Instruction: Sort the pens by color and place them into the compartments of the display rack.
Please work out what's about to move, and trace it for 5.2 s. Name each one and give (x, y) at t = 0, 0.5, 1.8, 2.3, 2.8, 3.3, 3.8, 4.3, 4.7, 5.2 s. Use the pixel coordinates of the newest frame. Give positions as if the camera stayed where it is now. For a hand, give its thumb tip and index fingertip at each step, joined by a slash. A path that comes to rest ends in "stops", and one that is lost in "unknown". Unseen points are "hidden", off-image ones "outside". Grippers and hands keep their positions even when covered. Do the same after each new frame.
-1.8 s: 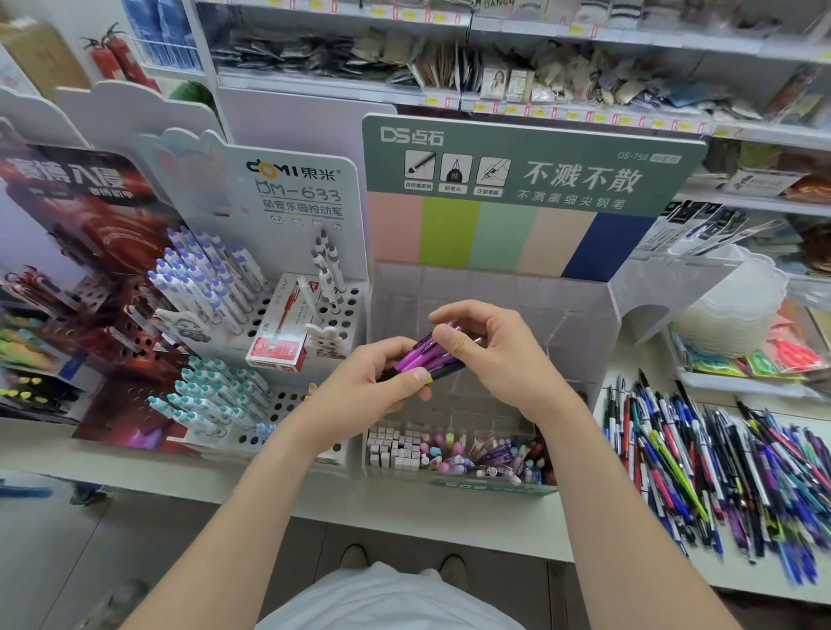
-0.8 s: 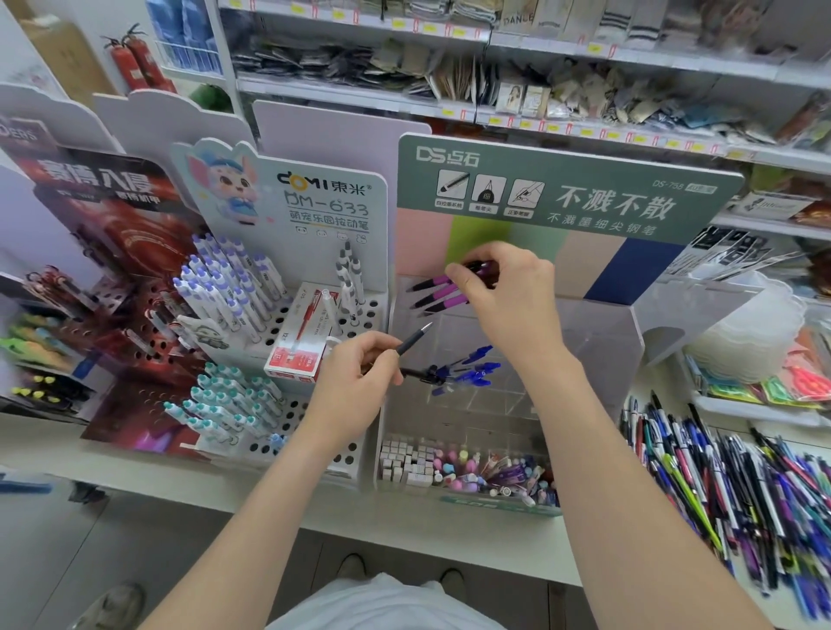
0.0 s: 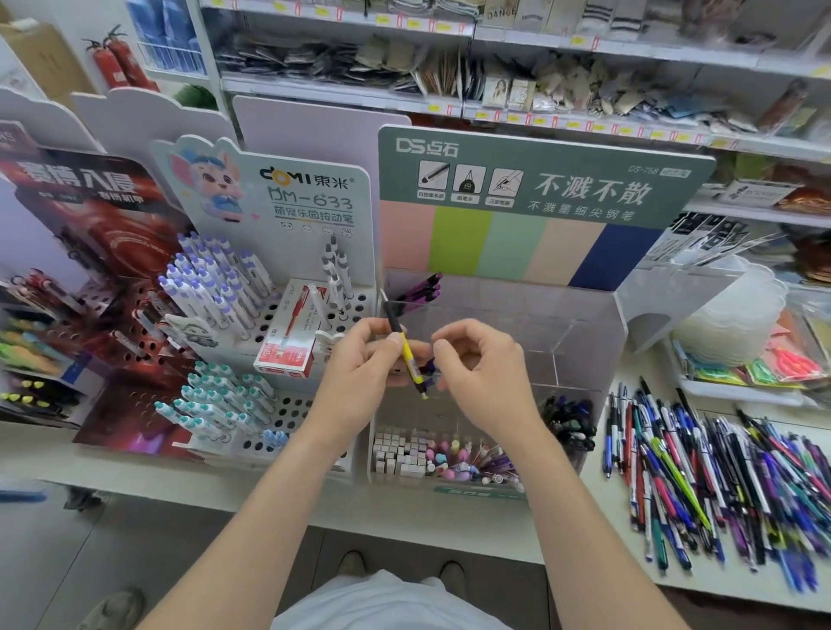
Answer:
yellow and black pen: (406, 351) (456, 332) (476, 303) (457, 300) stops
left hand: (395, 334)/(402, 331) (382, 347)/(397, 334) (411, 367)/(426, 371) (401, 376)/(416, 370) (550, 440)/(564, 442) (667, 493)/(667, 485) (625, 474)/(614, 457) (632, 452)/(606, 424) (607, 439)/(592, 428) (628, 414)/(596, 404)
right hand: (441, 343)/(432, 344) (486, 342)/(477, 334) (479, 296)/(477, 296) (492, 360)/(483, 338) (600, 433)/(572, 424) (690, 531)/(712, 559) (662, 536)/(660, 537) (637, 502)/(655, 479) (625, 478)/(655, 461) (628, 479)/(648, 465)

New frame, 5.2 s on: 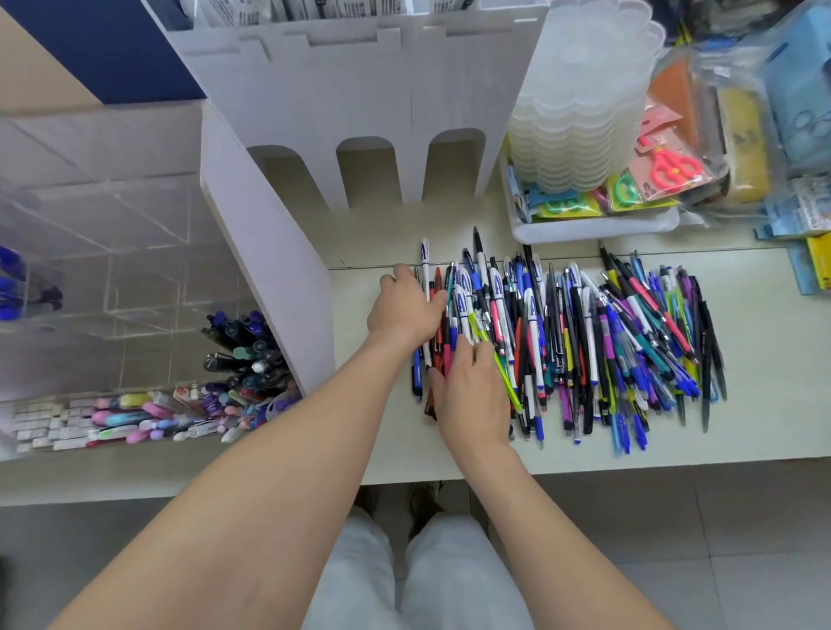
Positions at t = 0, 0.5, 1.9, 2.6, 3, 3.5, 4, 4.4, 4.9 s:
bunch of assorted pens: (430, 333) (426, 339) (387, 351) (400, 371) (410, 373) (424, 355) (420, 305) (431, 298) (445, 294)
left hand: (441, 287)/(409, 279) (443, 290)/(404, 277) (386, 344)/(383, 336) (405, 354)/(399, 361) (419, 345)/(415, 353) (452, 321)/(449, 345) (438, 263)/(441, 293) (468, 276)/(458, 272) (481, 280)/(479, 230)
right hand: (433, 371)/(461, 348) (418, 405)/(449, 357) (408, 434)/(442, 413) (418, 401)/(415, 377) (428, 384)/(416, 359) (443, 355)/(424, 335) (484, 345)/(453, 338) (446, 379)/(441, 380) (517, 283)/(454, 311)

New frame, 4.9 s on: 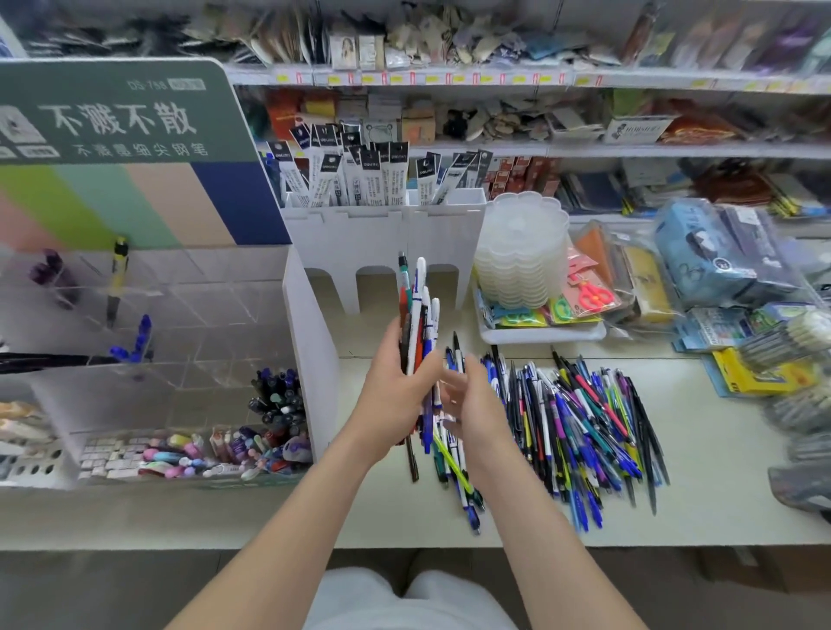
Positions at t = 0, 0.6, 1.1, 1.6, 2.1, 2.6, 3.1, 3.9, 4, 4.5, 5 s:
bunch of assorted pens: (417, 357) (421, 395) (412, 407) (405, 386) (397, 386) (369, 409) (228, 397) (49, 393) (49, 397) (66, 403) (64, 402)
white pens with blue markings: hidden hidden (502, 300) (438, 371) (434, 373) (417, 357) (259, 347) (125, 342) (125, 342) (125, 344) (121, 357)
teal and black pen: hidden (439, 341) (494, 288) (457, 331) (419, 376) (334, 381) (243, 386) hidden hidden hidden hidden
left hand: (439, 349)/(438, 320) (449, 408)/(457, 378) (441, 412)/(434, 408) (430, 341)/(446, 364) (432, 393)/(434, 375) (402, 413)/(407, 392) (255, 386)/(256, 376) (74, 376)/(71, 377) (75, 377)/(73, 378) (91, 389)/(91, 379) (86, 384)/(89, 378)
right hand: (466, 357)/(425, 374) (455, 298)/(433, 307) (532, 258)/(509, 256) (425, 327)/(423, 347) (426, 318)/(436, 324) (414, 341)/(406, 357) (323, 300)/(314, 286) (191, 366)/(194, 345) (190, 369)/(195, 341) (201, 357)/(190, 348) (186, 360)/(192, 323)

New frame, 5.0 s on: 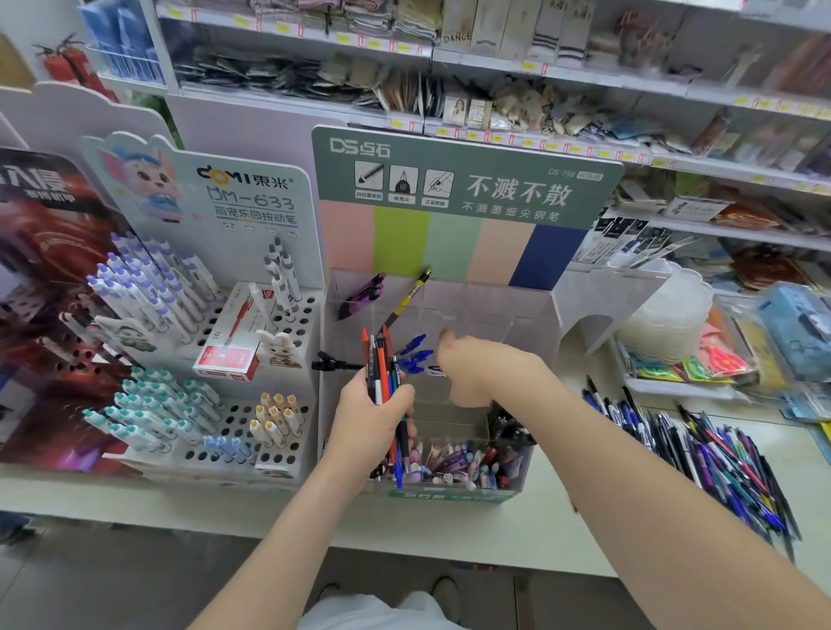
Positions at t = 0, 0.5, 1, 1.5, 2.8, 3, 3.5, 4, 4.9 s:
bunch of assorted pens: (387, 403) (389, 403) (413, 386) (429, 401) (436, 400) (432, 401) (420, 402) (414, 395) (441, 435)
pair of red pens: hidden hidden hidden (457, 382) (457, 413) (450, 411) (498, 360) (495, 373) (495, 374)
red pen: hidden hidden hidden hidden hidden hidden (410, 361) (400, 358) (512, 352)
teal and black pen: hidden hidden (421, 361) hidden hidden hidden hidden hidden (463, 427)
left hand: (410, 389)/(403, 385) (410, 380)/(412, 370) (437, 373)/(431, 350) (461, 399)/(471, 395) (475, 393)/(470, 396) (484, 401)/(467, 404) (451, 368)/(447, 398) (442, 395)/(444, 378) (464, 455)/(474, 429)
right hand: (463, 378)/(453, 345) (475, 351)/(467, 334) (451, 404)/(414, 391) (457, 340)/(448, 347) (450, 362)/(456, 342) (460, 362)/(457, 348) (537, 337)/(534, 321) (508, 373)/(504, 362) (562, 320)/(544, 320)

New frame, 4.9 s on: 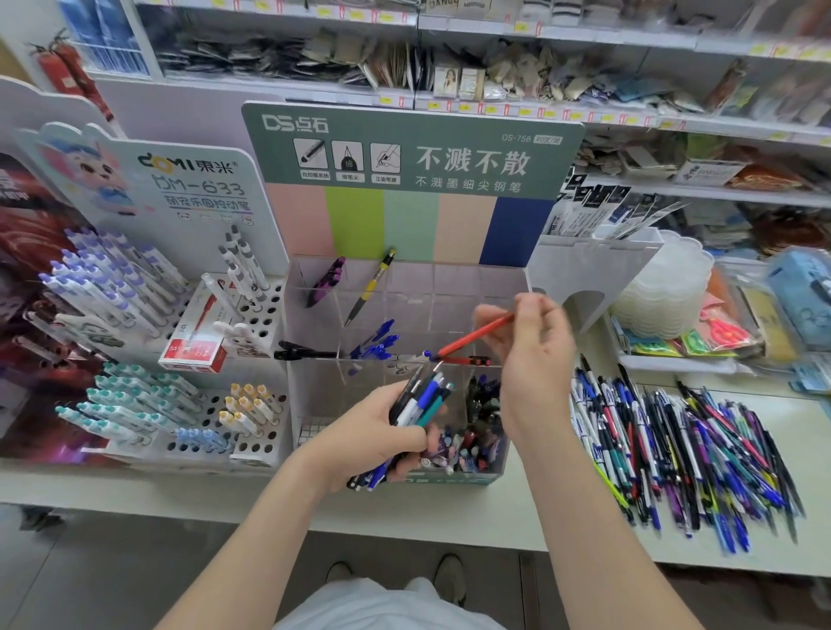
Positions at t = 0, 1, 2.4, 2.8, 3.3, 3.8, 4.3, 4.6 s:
bunch of assorted pens: (404, 422) (391, 402) (392, 404) (385, 396) (384, 383) (366, 373) stops
red pen: (478, 334) hidden hidden hidden hidden (472, 352) stops
white pens with black grips: hidden hidden (396, 413) (397, 401) (434, 308) (419, 262) (410, 286) (412, 283)
clear blue pen: hidden (394, 382) (398, 376) (393, 367) (395, 355) (363, 362) stops
teal and black pen: (426, 413) (407, 397) (415, 401) (410, 387) (422, 356) (380, 347) stops
pink and black pen: hidden (415, 419) (418, 414) (410, 407) (407, 391) (385, 371) stops
left hand: (427, 441)/(438, 414) (425, 393)/(435, 377) (403, 400)/(444, 390) (403, 392)/(437, 395) (412, 372)/(432, 368) (380, 372)/(403, 353) (372, 372)/(397, 357) (373, 373)/(399, 357)
right hand: (525, 299)/(507, 299) (416, 347)/(415, 358) (421, 350)/(411, 359) (411, 344)/(398, 352) (464, 273)/(455, 269) (430, 270)/(444, 267) (440, 279)/(430, 282) (436, 274)/(423, 247)

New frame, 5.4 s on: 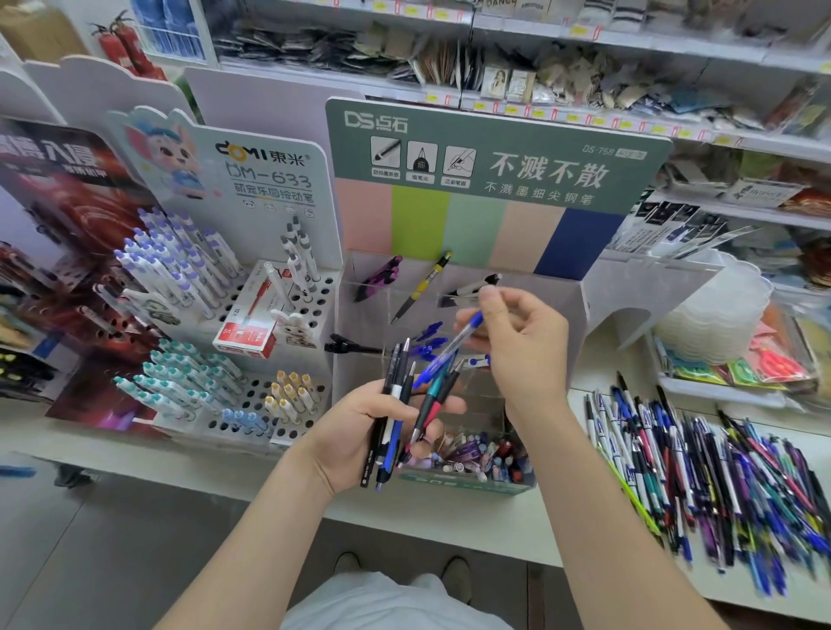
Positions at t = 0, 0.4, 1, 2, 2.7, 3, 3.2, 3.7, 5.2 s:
bunch of assorted pens: (403, 407) (376, 407) (365, 399) (430, 384) (468, 369) (473, 371) (473, 367) (470, 373) (405, 343)
clear blue pen: (451, 347) (447, 301) (417, 330) hidden hidden hidden hidden hidden hidden
teal and black pen: (434, 387) (393, 379) (377, 374) (542, 285) (521, 303) stops
pink and black pen: (435, 405) (385, 428) (378, 407) (448, 382) (595, 311) (566, 303) (569, 310) stops
blue and black pen: (393, 435) (372, 428) (360, 427) (442, 396) (492, 383) (506, 381) (511, 365) (625, 360) (557, 379)
left hand: (422, 418)/(459, 397) (394, 409)/(430, 374) (379, 398)/(411, 366) (449, 369)/(463, 347) (488, 346)/(500, 328) (492, 358)/(510, 337) (485, 346)/(500, 332) (488, 344)/(506, 338) (401, 339)/(411, 328)
right hand: (489, 289)/(478, 296) (453, 310)/(433, 296) (449, 345)/(435, 333) (577, 272)/(587, 265) (622, 321)/(612, 310) (590, 295)/(585, 286) (578, 318)/(580, 310) (623, 367)/(617, 356) (442, 330)/(449, 320)

